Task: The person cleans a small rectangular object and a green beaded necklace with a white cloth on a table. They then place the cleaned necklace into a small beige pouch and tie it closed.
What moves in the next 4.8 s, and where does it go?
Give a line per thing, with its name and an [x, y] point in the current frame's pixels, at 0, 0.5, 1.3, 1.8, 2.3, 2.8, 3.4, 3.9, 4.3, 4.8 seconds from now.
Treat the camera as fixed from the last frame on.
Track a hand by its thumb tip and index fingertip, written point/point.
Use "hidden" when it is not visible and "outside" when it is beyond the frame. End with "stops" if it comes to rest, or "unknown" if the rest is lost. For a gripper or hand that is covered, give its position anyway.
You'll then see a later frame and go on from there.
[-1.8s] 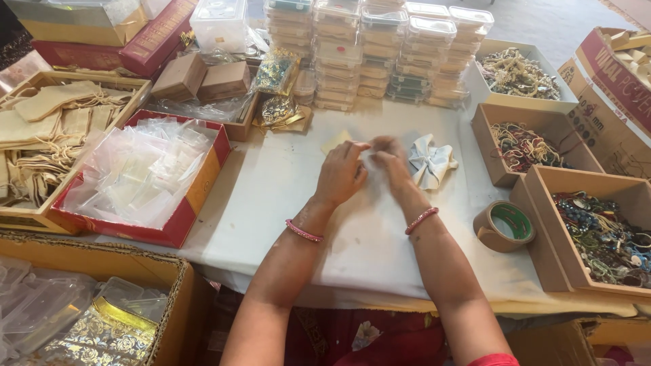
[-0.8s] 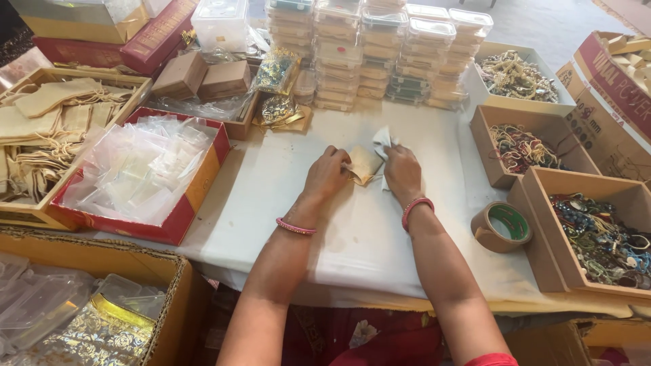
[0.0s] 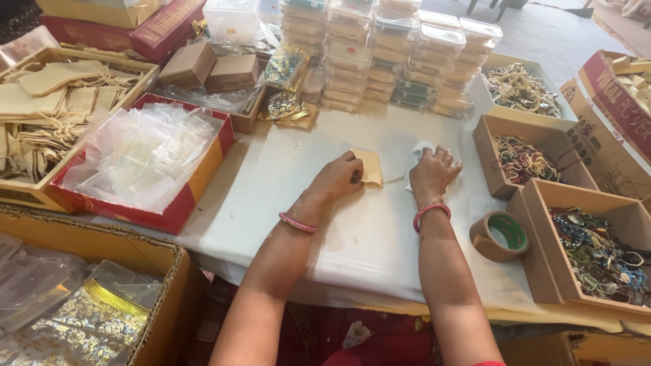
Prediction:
small beige drawstring pouch: [367, 168] [371, 168] [376, 177] [380, 176] [374, 172] [374, 168] [378, 180] [376, 183] [382, 183] [390, 182]
white cleaning cloth: [422, 159] [444, 171] [444, 171] [444, 171] [444, 171] [444, 171] [444, 171] [432, 168] [374, 164] [409, 161]
left hand: [360, 185]/[358, 175] [342, 170]/[347, 165] [372, 173]/[378, 165] [375, 178]/[381, 164] [375, 180]/[373, 177] [377, 190]/[373, 178] [378, 177]/[373, 168] [369, 178]/[365, 172] [374, 173]/[367, 167] [392, 185]/[382, 176]
right hand: [421, 160]/[420, 158] [394, 188]/[396, 182] [382, 175]/[387, 168] [382, 178]/[382, 161] [386, 178]/[383, 172] [383, 177]/[382, 174] [378, 174]/[375, 173] [409, 170]/[419, 157] [382, 167]/[377, 156] [412, 171]/[407, 157]

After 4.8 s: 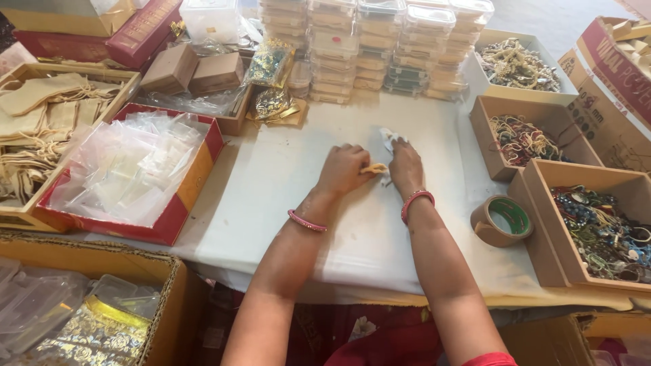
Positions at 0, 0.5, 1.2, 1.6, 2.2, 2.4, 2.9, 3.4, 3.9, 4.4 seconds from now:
small beige drawstring pouch: [373, 169] [341, 153] [343, 149] [344, 147] [350, 163] [357, 156] [357, 157] [348, 170] [352, 163] [340, 167]
white cleaning cloth: [392, 145] [354, 133] [342, 151] [368, 172] [353, 149] [382, 147] [369, 146] [349, 154] [392, 161] [356, 168]
left hand: [375, 172]/[364, 164] [327, 144]/[318, 133] [326, 142]/[315, 135] [339, 147]/[333, 130] [350, 165]/[350, 164] [348, 165]/[352, 165] [351, 162]/[354, 159] [340, 154]/[337, 147] stops
right hand: [396, 155]/[390, 141] [369, 147]/[357, 131] [347, 175]/[331, 166] [375, 159]/[372, 158] [370, 159]/[358, 144] [389, 155]/[382, 139] [379, 156]/[371, 141] [361, 165]/[346, 157] [386, 158]/[380, 158] [362, 175]/[355, 178]

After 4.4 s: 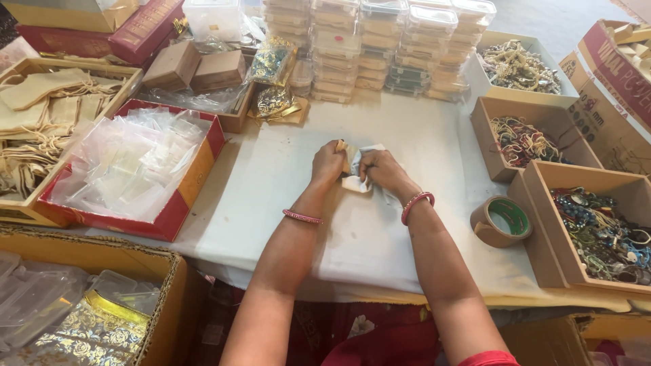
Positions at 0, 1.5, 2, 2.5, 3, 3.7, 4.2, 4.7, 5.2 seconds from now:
small beige drawstring pouch: [347, 166] [375, 162] [368, 149] [372, 168] [371, 168] [372, 173] [371, 164] stops
white cleaning cloth: [364, 167] [425, 155] stops
left hand: [343, 151]/[342, 144] [374, 161]/[372, 152] [358, 152]/[364, 137] [365, 164]/[369, 154] [364, 164]/[374, 145] [366, 168]/[362, 158] [366, 164]/[364, 154] [368, 166]/[365, 159] [360, 143]/[357, 133]
right hand: [370, 174]/[363, 176] [378, 143]/[372, 151] [375, 148]/[372, 137] [373, 168]/[371, 163] [369, 166]/[371, 148] [372, 169]/[375, 163] [372, 161]/[372, 155] stops

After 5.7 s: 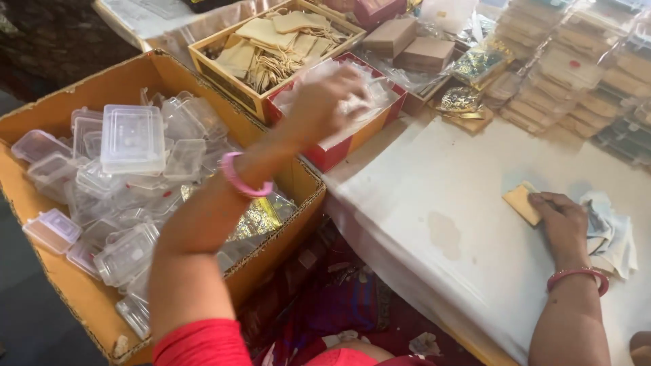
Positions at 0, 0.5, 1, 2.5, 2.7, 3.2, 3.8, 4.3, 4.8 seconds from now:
small beige drawstring pouch: [524, 202] [513, 192] [518, 199] [596, 222] [596, 222] [596, 222] [596, 222] hidden hidden
white cleaning cloth: [608, 234] [608, 234] [608, 234] [573, 150] [616, 155] [590, 159] [584, 167] [625, 168] [584, 157]
small clear plastic box: [202, 117] [187, 108] [219, 78] [541, 147] [561, 167] [565, 156] [540, 173] [565, 199] [540, 179]
left hand: [367, 109]/[368, 96] [204, 128]/[175, 115] [229, 88]/[211, 89] [522, 130]/[548, 132] [549, 144]/[584, 150] [562, 166]/[573, 155] [534, 147]/[570, 164] [556, 223]/[590, 184] [533, 181]/[555, 172]
right hand: [533, 198]/[536, 195] [524, 186]/[529, 184] [528, 194]/[533, 193] [550, 183]/[567, 160] [544, 186]/[582, 157] [548, 194]/[567, 161] [541, 205]/[555, 169] [611, 203]/[602, 175] [552, 202]/[563, 168]

